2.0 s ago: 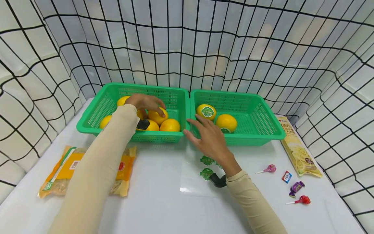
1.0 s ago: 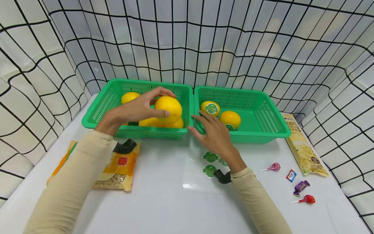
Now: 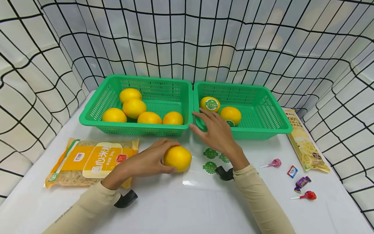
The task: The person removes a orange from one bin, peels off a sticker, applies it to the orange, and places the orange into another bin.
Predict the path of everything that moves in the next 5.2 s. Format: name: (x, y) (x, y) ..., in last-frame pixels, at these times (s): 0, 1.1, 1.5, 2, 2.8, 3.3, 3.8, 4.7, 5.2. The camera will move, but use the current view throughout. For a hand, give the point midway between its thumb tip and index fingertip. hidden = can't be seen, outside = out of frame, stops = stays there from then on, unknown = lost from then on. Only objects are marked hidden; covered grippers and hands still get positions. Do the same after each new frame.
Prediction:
round green sticker: (210, 153) (210, 153) (210, 153) (208, 152) (183, 155) (185, 155) (186, 154) (182, 153) (181, 152)
left hand: (172, 156) (176, 155) (176, 155) (175, 155) (174, 154) (176, 155) (174, 154) (171, 147) (172, 150)
right hand: (185, 120) (204, 153) (204, 153) (205, 151) (183, 152) stops

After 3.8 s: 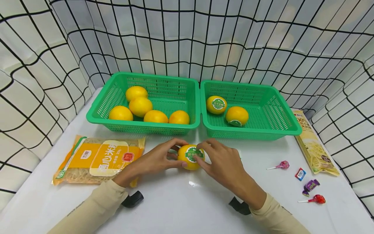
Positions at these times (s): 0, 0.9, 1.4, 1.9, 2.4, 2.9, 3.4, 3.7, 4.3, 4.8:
yellow orange: (191, 157) (188, 157) (187, 157) (188, 157) (189, 156) (196, 157) (241, 135) (258, 113) (256, 104) (254, 107)
round green sticker: (194, 154) (190, 153) (189, 152) (191, 154) (191, 154) (200, 154) (249, 131) (265, 109) (256, 98) (255, 101)
left hand: (181, 154) (178, 147) (179, 150) (180, 149) (180, 149) (182, 143) (206, 132) (202, 131) stops
right hand: (190, 154) (190, 155) (188, 154) (184, 154) (180, 155) (188, 156) (232, 136) (248, 114) (244, 104) (244, 106)

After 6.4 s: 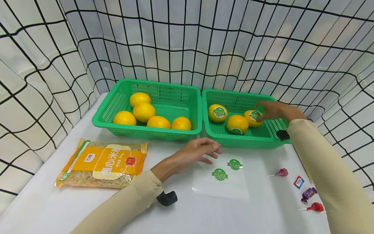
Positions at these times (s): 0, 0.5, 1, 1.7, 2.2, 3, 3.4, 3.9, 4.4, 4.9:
yellow orange: (144, 112) (144, 112) (144, 112) (145, 113) (145, 111) (175, 142) (193, 168) (194, 165) stops
left hand: (211, 146) (187, 129) (158, 100) (146, 108) (146, 107) (170, 137) (187, 164) (187, 161) stops
right hand: (246, 113) (220, 117) (193, 124) (186, 127) (187, 127) (191, 125) (191, 125) (197, 120) (213, 168) (214, 173)

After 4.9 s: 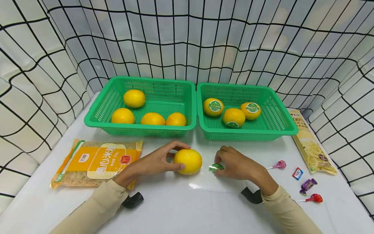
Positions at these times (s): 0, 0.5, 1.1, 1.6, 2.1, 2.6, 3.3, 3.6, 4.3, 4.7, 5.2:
round green sticker: (216, 168) (215, 168) (190, 160) stops
right hand: (210, 169) (209, 166) (185, 155) (181, 157) (183, 158) (187, 158) (183, 160) (183, 159) (184, 160) (182, 159) (189, 159)

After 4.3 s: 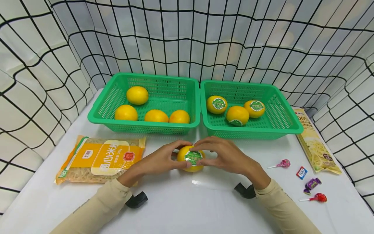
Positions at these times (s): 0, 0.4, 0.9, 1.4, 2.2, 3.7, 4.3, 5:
yellow orange: (191, 159) (191, 158) (191, 158) (191, 158) (218, 146) (219, 118) (220, 119) (222, 121)
round green sticker: (193, 157) (192, 158) (194, 156) (193, 157) (224, 145) (221, 114) (224, 117) (226, 119)
right hand: (188, 158) (186, 157) (192, 156) (190, 151) (209, 147) (208, 119) (212, 119) (204, 113)

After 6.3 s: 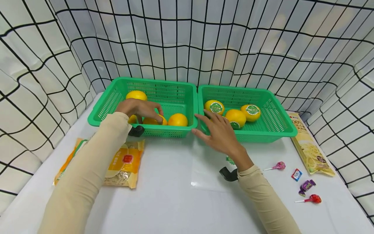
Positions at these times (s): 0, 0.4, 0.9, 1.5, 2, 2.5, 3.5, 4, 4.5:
yellow orange: (155, 121) (154, 112) (179, 154) (189, 161) stops
round green sticker: (231, 159) (231, 159) (231, 159) (231, 159) (233, 158) (234, 160) (233, 162) (215, 158) (194, 159)
left hand: (155, 120) (154, 108) (176, 148) (185, 159) (183, 157) stops
right hand: (187, 122) (187, 123) (190, 123) (211, 140) (224, 159) (228, 156) (222, 158) (208, 154) (187, 152)

